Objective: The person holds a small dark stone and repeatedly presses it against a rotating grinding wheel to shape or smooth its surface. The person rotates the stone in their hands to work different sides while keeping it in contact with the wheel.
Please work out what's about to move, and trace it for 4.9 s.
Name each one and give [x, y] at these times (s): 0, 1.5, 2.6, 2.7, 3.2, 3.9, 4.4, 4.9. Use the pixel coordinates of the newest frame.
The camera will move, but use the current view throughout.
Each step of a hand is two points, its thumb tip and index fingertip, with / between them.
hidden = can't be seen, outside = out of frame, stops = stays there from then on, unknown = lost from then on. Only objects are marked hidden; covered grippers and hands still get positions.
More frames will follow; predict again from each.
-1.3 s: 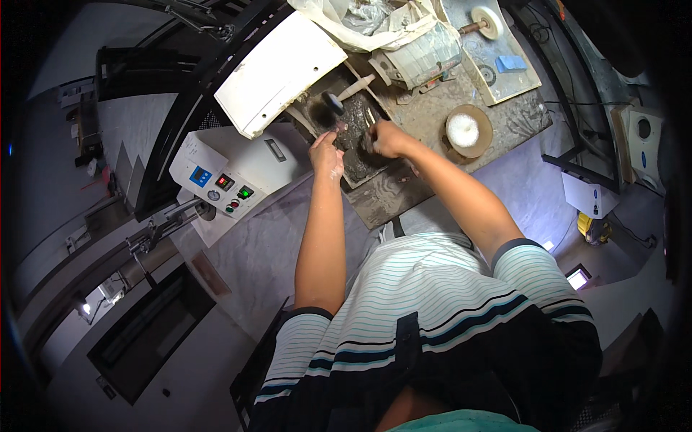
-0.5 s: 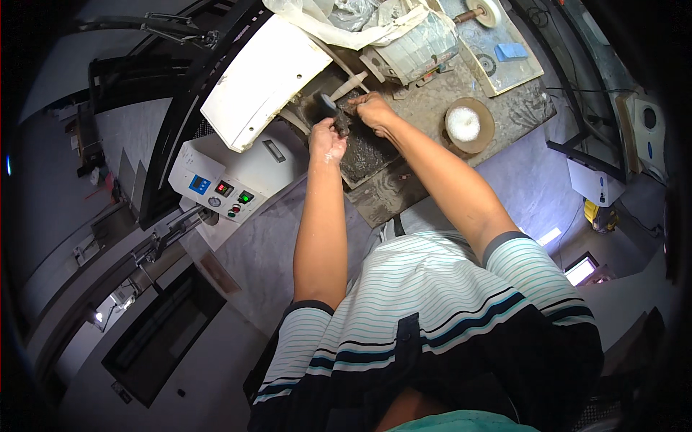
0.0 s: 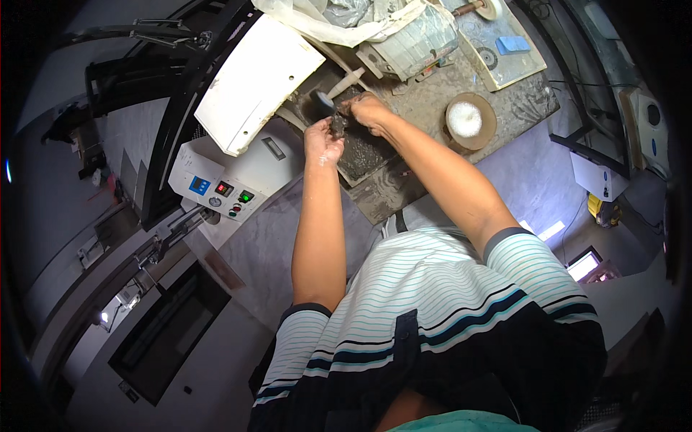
right hand: [346, 106]/[341, 108] [343, 103]/[342, 108] [339, 110]/[337, 112] [339, 105]/[337, 109] [345, 112]/[343, 111] [342, 120]/[343, 120] [342, 124]/[341, 124] [340, 110]/[342, 114]

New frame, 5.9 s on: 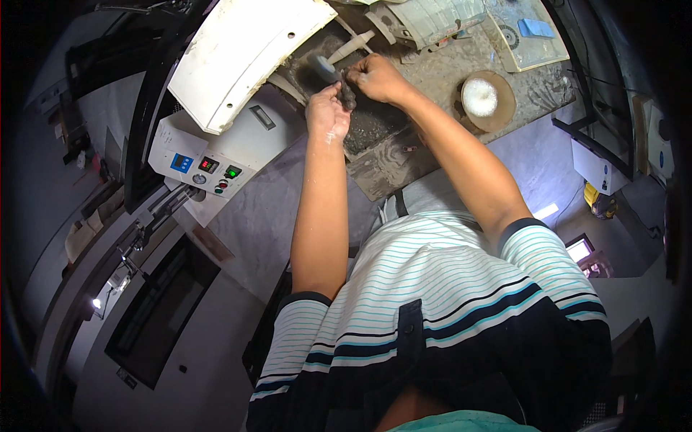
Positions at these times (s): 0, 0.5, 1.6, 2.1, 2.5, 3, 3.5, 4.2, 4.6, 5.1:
small pink partial denture: [341, 81] [340, 82] [338, 83] [338, 83] [335, 92] [342, 98] [340, 84] [340, 82] [313, 89] [341, 99]
left hand: [335, 85]/[339, 82] [334, 87]/[338, 83] [323, 84]/[333, 83] [323, 83]/[332, 83] [330, 99]/[337, 101] [340, 97]/[336, 98] [336, 89]/[333, 81] [327, 83]/[325, 77] [313, 96]/[311, 93] [338, 104]/[335, 96]
right hand: [348, 77]/[350, 80] [347, 79]/[346, 80] [354, 81]/[343, 73] [352, 81]/[342, 73] [366, 114]/[357, 92] [373, 100]/[368, 77] [354, 80]/[351, 71] [351, 76]/[346, 67] [345, 111]/[341, 86] [375, 120]/[357, 104]

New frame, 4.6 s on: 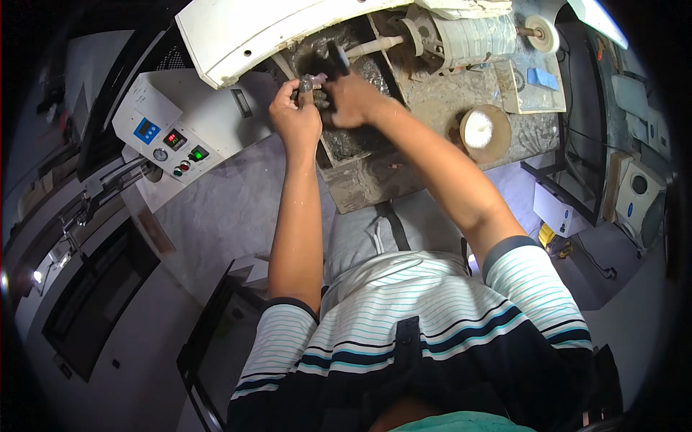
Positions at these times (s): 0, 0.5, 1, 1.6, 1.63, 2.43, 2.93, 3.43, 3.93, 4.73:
small pink partial denture: [315, 81] [339, 99] [357, 78] [354, 73] [355, 74] [356, 76] [356, 74] [361, 79] [359, 83] [355, 76]
left hand: [311, 88]/[311, 84] [334, 103]/[333, 94] [345, 80]/[344, 77] [341, 75]/[348, 76] [341, 75]/[347, 76] [346, 78]/[347, 79] [343, 78]/[343, 78] [353, 86]/[352, 85] [351, 91]/[348, 86] [339, 77]/[337, 74]
right hand: [337, 113]/[338, 87] [375, 128]/[359, 107] [370, 80]/[368, 71] [369, 76]/[366, 70] [369, 76]/[366, 70] [368, 78]/[365, 74] [368, 76]/[364, 71] [379, 83]/[373, 72] [387, 88]/[372, 73] [366, 82]/[363, 76]

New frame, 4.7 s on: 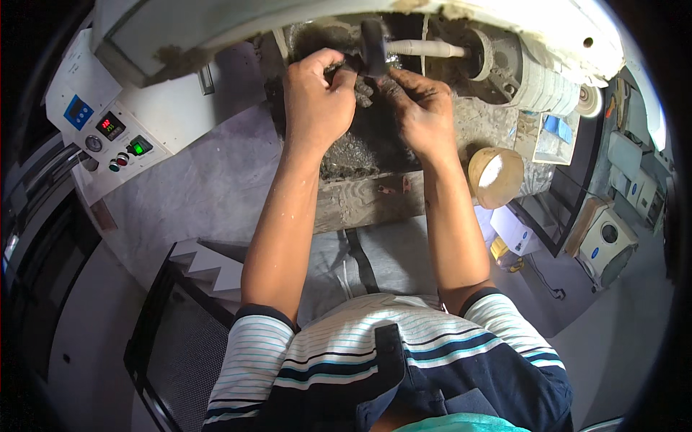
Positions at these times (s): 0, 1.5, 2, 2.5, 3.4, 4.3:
small pink partial denture: [370, 73] [370, 82] [336, 87] [336, 88] [380, 77] [337, 82]
left hand: [348, 69]/[346, 66] [359, 80]/[354, 75] [327, 94]/[325, 89] [320, 104]/[317, 99] [363, 79]/[357, 74] [317, 99]/[315, 87]
right hand: [383, 86]/[379, 76] [394, 91]/[390, 77] [375, 84]/[385, 62] [361, 141]/[353, 120] [399, 80]/[395, 66] [376, 156]/[386, 119]

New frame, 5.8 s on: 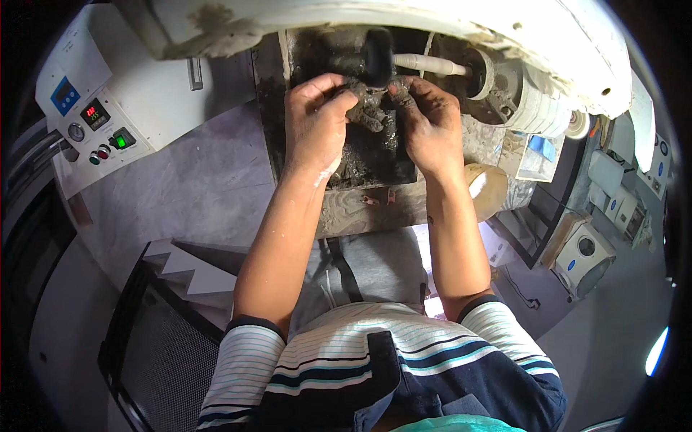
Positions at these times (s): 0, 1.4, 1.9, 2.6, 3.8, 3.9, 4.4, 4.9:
small pink partial denture: [375, 90] [376, 90] [385, 91] [387, 95] [384, 94] [386, 97] [382, 92] [388, 97]
left hand: [356, 92]/[361, 85] [360, 97]/[359, 88] [366, 97]/[362, 91] [374, 100]/[369, 97] [370, 103]/[369, 98] [375, 107]/[372, 102] [369, 98]/[367, 96] [375, 103]/[370, 96]
right hand: [394, 91]/[389, 90] [397, 93]/[394, 87] [399, 95]/[397, 86] [406, 101]/[405, 90] [405, 95]/[395, 89] [407, 99]/[398, 92] [402, 94]/[393, 91] [405, 101]/[398, 93]

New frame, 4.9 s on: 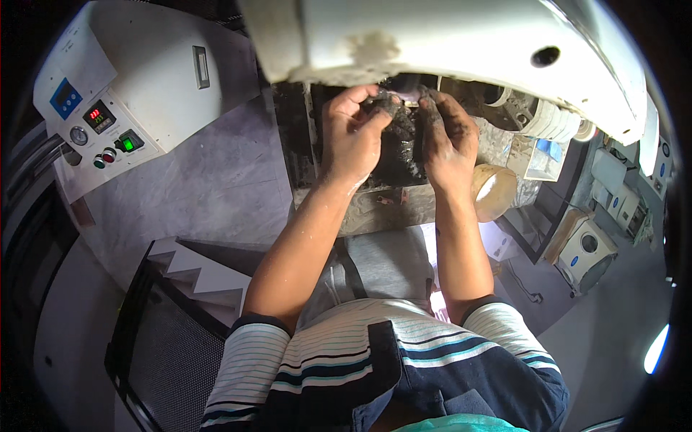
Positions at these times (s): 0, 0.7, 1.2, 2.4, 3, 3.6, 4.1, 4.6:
small pink partial denture: [405, 98] hidden hidden [402, 100] [392, 91] [367, 107] [378, 115] [385, 112]
left hand: [393, 104]/[388, 97] [397, 113]/[395, 105] [392, 108]/[392, 99] [386, 104]/[386, 97] [376, 94]/[374, 83] [352, 112]/[352, 100] [368, 112]/[369, 104] [376, 106]/[378, 98]
right hand: [423, 103]/[415, 94] [427, 117]/[422, 114] [422, 121]/[422, 106] [418, 110]/[416, 95] [411, 93]/[403, 86] [390, 158]/[382, 132] [423, 152]/[422, 122] [407, 113]/[404, 97]

